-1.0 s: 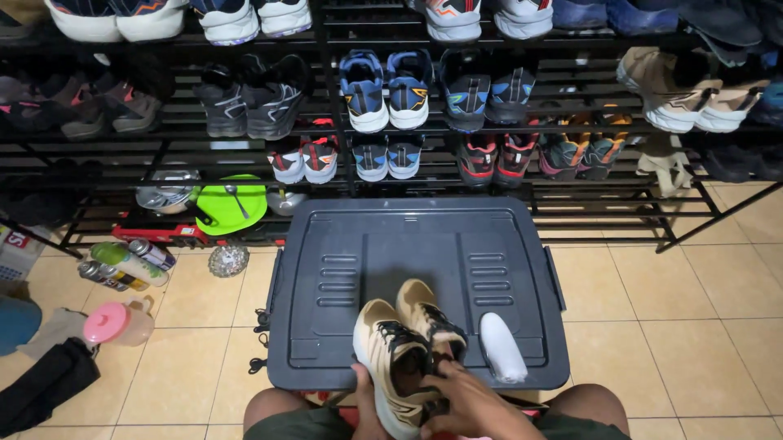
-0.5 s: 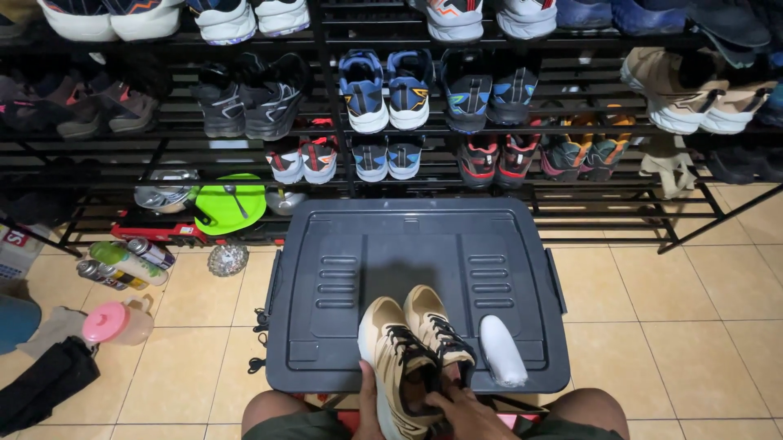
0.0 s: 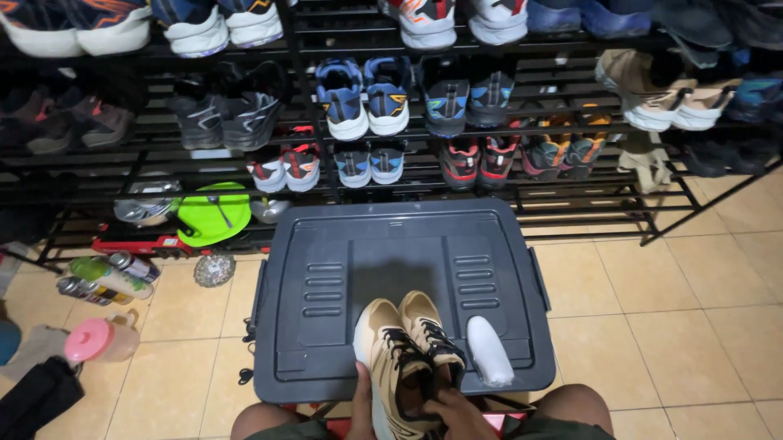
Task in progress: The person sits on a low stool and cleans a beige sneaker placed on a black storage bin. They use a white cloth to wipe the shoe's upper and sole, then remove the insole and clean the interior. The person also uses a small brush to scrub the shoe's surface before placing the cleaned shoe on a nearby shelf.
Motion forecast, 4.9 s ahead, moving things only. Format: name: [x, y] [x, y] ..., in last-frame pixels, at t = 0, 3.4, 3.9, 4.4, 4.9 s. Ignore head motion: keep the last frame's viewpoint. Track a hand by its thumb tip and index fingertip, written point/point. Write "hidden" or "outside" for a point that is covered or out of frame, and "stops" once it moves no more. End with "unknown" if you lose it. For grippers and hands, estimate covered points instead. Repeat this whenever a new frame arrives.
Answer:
beige sneaker with black laces: [394, 367] [543, 99] stops
beige sneaker with black laces: [431, 336] [585, 101] stops
unlaced beige sneaker: [640, 89] [580, 226] [420, 253] [420, 262] [420, 262]
unlaced beige sneaker: [701, 95] [624, 214] [465, 241] [463, 279] [415, 433]
left hand: [361, 361]/[403, 351] [396, 342]/[373, 317] [387, 350]/[364, 321] [388, 355]/[361, 327] outside/[433, 413]
right hand: [444, 427]/[421, 409] [577, 277]/[592, 266] [416, 304]/[434, 285] [473, 315]/[471, 297] outside

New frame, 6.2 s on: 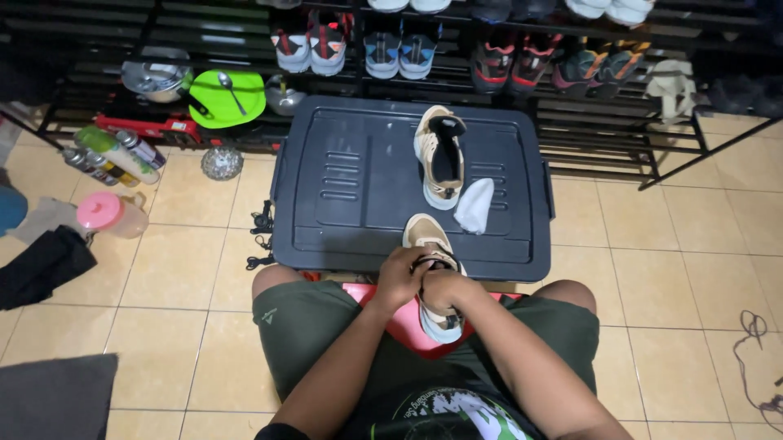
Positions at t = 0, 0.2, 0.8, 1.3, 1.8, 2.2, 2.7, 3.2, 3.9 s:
white shoe insert: [473, 204] [473, 204] [473, 204] [473, 204] [477, 197] [475, 190] [464, 279] [436, 271] hidden
left hand: [431, 261]/[431, 248] [429, 262]/[431, 250] [440, 269]/[438, 253] [429, 257]/[425, 246] [449, 262]/[440, 249] [435, 249]/[422, 247] [434, 251]/[426, 251] [428, 257]/[426, 249] [429, 288]/[430, 286]
right hand: [436, 300]/[439, 300] [431, 301]/[434, 297] [444, 308]/[437, 294] [503, 249]/[506, 248] [475, 212]/[493, 213] [469, 212]/[492, 205] [479, 306]/[475, 274] [440, 278]/[459, 244] [436, 293]/[438, 277]

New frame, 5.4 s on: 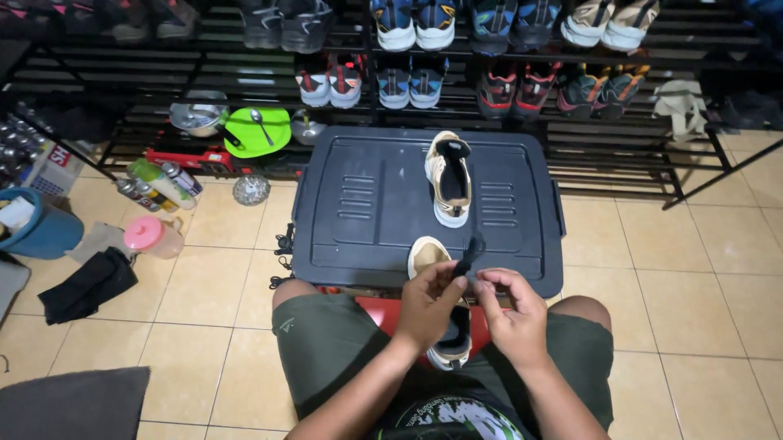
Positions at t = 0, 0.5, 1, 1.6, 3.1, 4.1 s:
black shoelace: [467, 260] [474, 275] [472, 290] [457, 296] [452, 287] [445, 284]
left hand: [462, 281]/[464, 267] [469, 294]/[467, 284] [462, 297]/[466, 276] [464, 308]/[468, 304] [455, 293]/[451, 295] [457, 295]/[451, 294]
right hand: [481, 284]/[481, 277] [479, 298]/[482, 281] [483, 306]/[483, 288] [490, 305]/[474, 302] [473, 301]/[466, 284] [462, 302]/[452, 287]

